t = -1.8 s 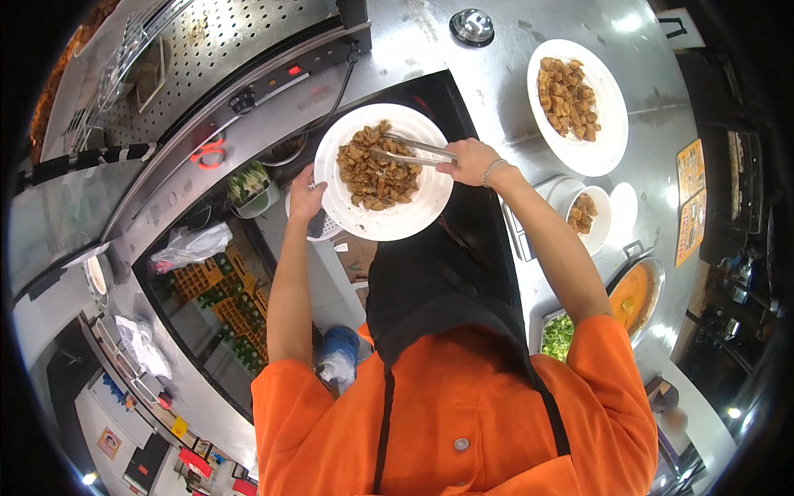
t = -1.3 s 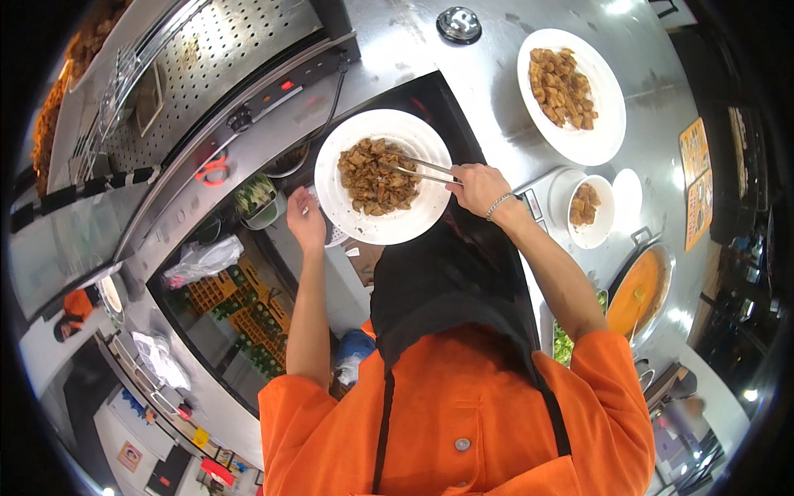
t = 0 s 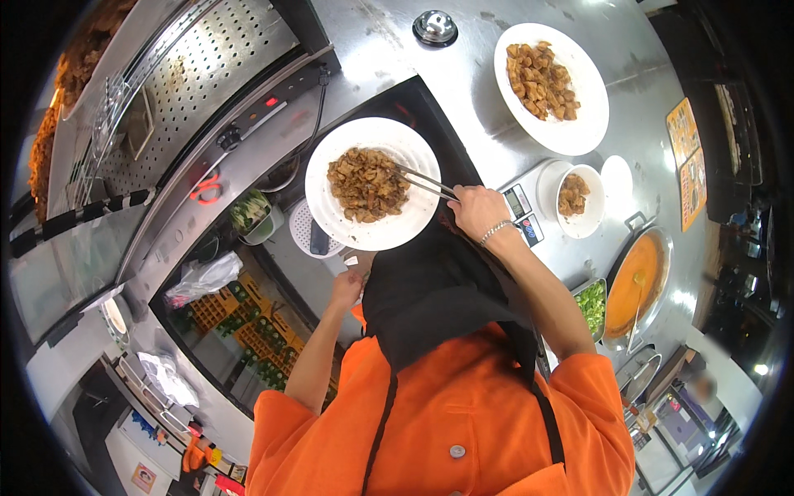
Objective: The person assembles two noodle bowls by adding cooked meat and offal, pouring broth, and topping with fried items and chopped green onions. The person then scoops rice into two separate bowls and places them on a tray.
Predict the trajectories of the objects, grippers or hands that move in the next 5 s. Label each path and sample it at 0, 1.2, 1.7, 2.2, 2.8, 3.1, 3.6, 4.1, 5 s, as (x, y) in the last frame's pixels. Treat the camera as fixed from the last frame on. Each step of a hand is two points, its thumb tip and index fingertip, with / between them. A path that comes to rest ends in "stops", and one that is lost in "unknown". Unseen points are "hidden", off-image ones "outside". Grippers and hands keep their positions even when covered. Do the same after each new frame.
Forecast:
metal tongs: (428, 185) (637, 229) (582, 390) (515, 455) (576, 465) (597, 452) (599, 447) (596, 446) (594, 452)
small white portioning bowl: (578, 200) (578, 200) (575, 226) (570, 404) (595, 442) (601, 439) (609, 438) (617, 439) (595, 429)
left hand: (360, 278)/(363, 283) (520, 232)/(516, 201) (558, 234)/(569, 203) (576, 399)/(575, 388) (604, 434)/(603, 436) (608, 432)/(608, 434) (612, 428)/(615, 431) (616, 428)/(621, 434) (579, 429)/(582, 413)
right hand: (452, 203)/(462, 201) (622, 274)/(621, 273) (562, 406)/(559, 404) (503, 461)/(499, 460) (564, 473)/(572, 475) (588, 462)/(593, 461) (591, 457)/(595, 455) (589, 456)/(593, 453) (583, 461)/(583, 457)

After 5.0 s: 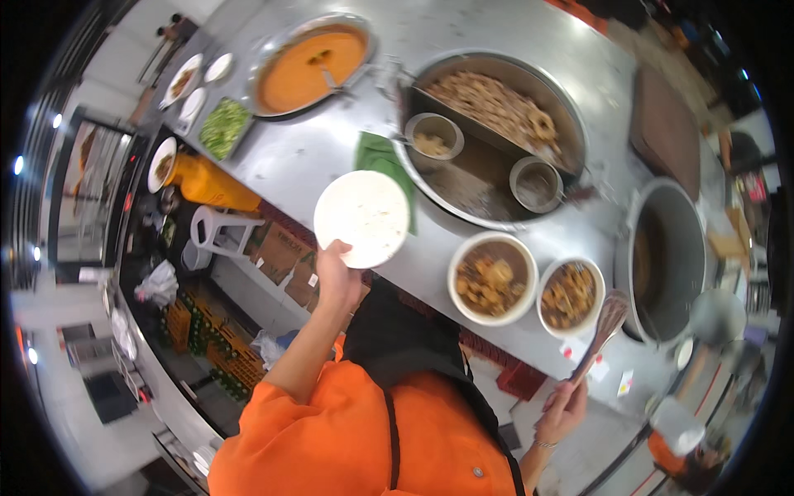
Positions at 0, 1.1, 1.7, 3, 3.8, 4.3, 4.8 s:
metal tongs: (595, 346) (231, 133) (233, 154) (225, 166) (392, 254) (496, 326) (500, 324)
small white portioning bowl: (361, 218) (290, 165) stops
metal pan of chopped green onions: (225, 128) (229, 134) (236, 162) (223, 160) (378, 188) (378, 212) (377, 214)
left hand: (350, 247)/(344, 218) (234, 170)/(230, 165) (240, 206)/(241, 196) (218, 204)/(221, 183) (325, 223)/(342, 196) (323, 240)/(340, 217) (323, 241)/(343, 217)
right hand: (568, 383)/(572, 372) (236, 134)/(243, 122) (243, 160)/(247, 146) (233, 182)/(242, 165) (396, 310)/(413, 297) (472, 365)/(486, 363) (479, 356)/(493, 356)

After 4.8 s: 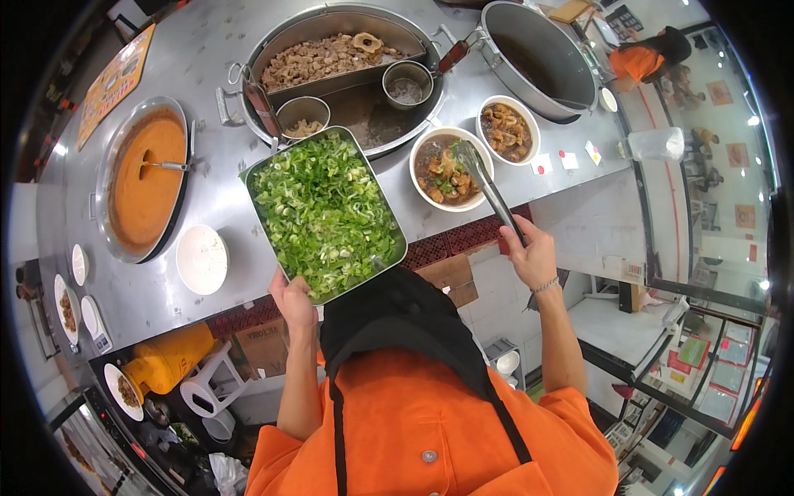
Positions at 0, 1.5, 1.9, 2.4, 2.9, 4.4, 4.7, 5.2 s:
metal tongs: (491, 193) (519, 186) (414, 252) (439, 235) (541, 145) (549, 156) (471, 160) (146, 315)
metal pan of chopped green onions: (325, 215) (374, 204) (334, 215) (376, 203) (404, 171) (403, 174) (296, 268) (145, 327)
left hand: (305, 283)/(298, 249) (337, 262)/(335, 228) (312, 264)/(312, 233) (343, 258)/(346, 226) (370, 245)/(362, 214) (382, 248)/(369, 219) (322, 322)/(298, 300) (181, 341)/(178, 342)
right hand: (504, 227)/(510, 219) (521, 240)/(523, 234) (442, 301)/(454, 270) (473, 269)/(476, 250) (557, 178)/(560, 173) (570, 186)/(571, 182) (506, 188)/(501, 182) (171, 315)/(170, 295)

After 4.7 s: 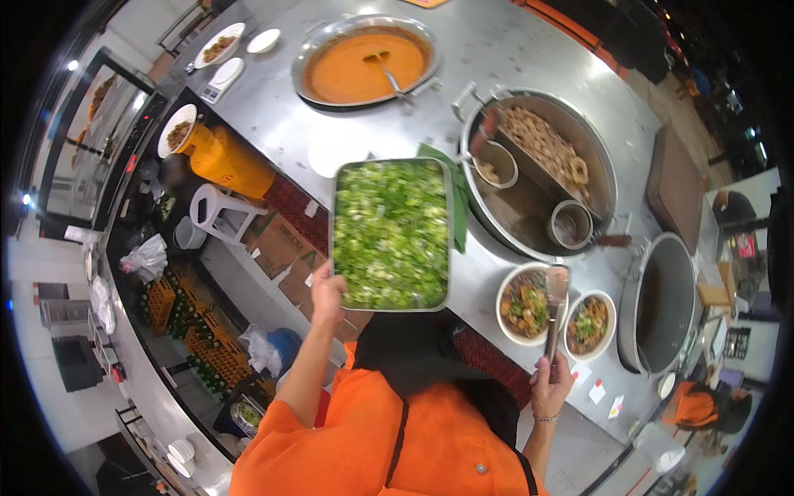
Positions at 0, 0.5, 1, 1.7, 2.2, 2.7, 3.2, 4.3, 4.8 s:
metal tongs: (553, 316) (266, 125) hidden hidden hidden hidden hidden hidden hidden
metal pan of chopped green onions: (392, 234) (256, 129) (275, 111) stops
brown serving tray: (674, 186) (674, 186) (674, 186) (674, 186) (684, 188) (725, 203) (723, 140) (606, 111) (620, 148)
brown serving tray with worn edges: hidden hidden hidden hidden hidden (700, 216) (706, 131) (573, 45) (691, 214)
left hand: (352, 282)/(358, 251) (257, 168)/(254, 165) (280, 192)/(285, 187) (523, 328)/(518, 329) (641, 154)/(633, 153) (650, 182)/(643, 179) (603, 44)/(597, 46) (538, 83)/(534, 71) (578, 81)/(573, 78)
right hand: (551, 356)/(552, 350) (280, 148)/(296, 139) (275, 163)/(286, 157) (653, 224)/(651, 224) (654, 169)/(655, 171) (717, 194)/(720, 192) (729, 195)/(736, 192) (627, 178)/(622, 168) (667, 222)/(662, 221)

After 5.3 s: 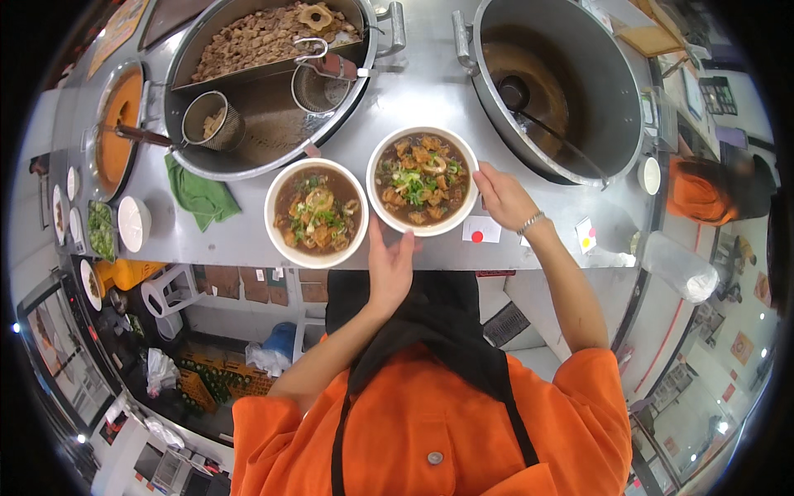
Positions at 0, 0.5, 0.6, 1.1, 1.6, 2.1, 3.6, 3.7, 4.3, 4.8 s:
white bowl of noodle soup: (423, 180) (436, 162) (441, 132) outside outside outside hidden hidden outside outside
white bowl of noodle soup: (316, 212) (316, 212) (316, 212) (316, 212) (316, 212) (316, 212) (309, 225) (290, 234) (131, 216) (121, 63)
left hand: (408, 236)/(382, 211) (408, 199)/(386, 170) (408, 169)/(388, 138) outside outside outside (253, 219)/(274, 187) (234, 228)/(256, 194) (103, 217)/(121, 190) (92, 77)/(109, 59)
right hand: (478, 174)/(480, 179) (487, 152)/(492, 164) (496, 126)/(501, 140) outside outside outside (362, 251)/(374, 217) (346, 261)/(360, 224) (155, 215)/(167, 184) (137, 41)/(150, 34)

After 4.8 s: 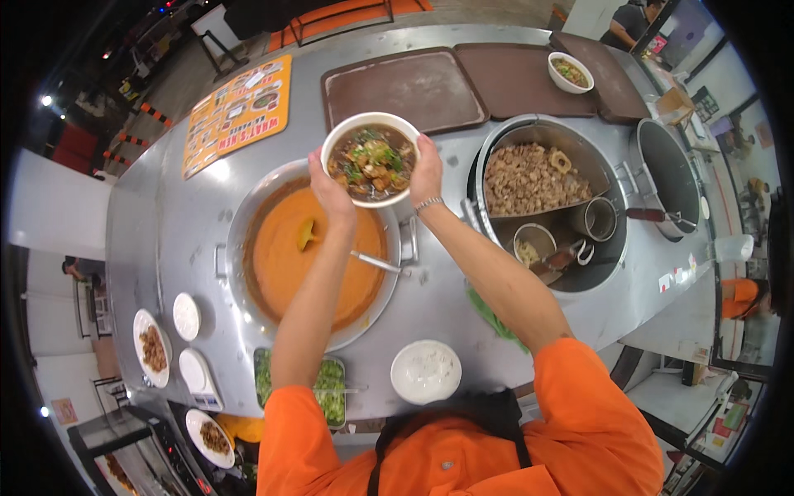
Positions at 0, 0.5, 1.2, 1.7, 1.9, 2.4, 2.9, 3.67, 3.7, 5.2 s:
white bowl of noodle soup: (372, 160) (415, 96) (417, 85) (427, 79) (449, 77) (462, 71) (462, 71) hidden hidden hidden
left hand: (303, 163)/(326, 148) (370, 80)/(386, 76) (403, 89)/(390, 80) (428, 104)/(405, 84) (449, 103)/(426, 79) (408, 151)/(402, 137) (424, 437)/(424, 435) (475, 440)/(474, 431) (475, 437)/(473, 428) (570, 391)/(567, 382)
right hand: (419, 139)/(408, 136) (452, 75)/(445, 78) (460, 76)/(460, 82) (418, 138)/(429, 126) (423, 140)/(433, 129) (442, 127)/(460, 113) (444, 381)/(433, 377) (393, 425)/(390, 422) (396, 414)/(396, 411) outside

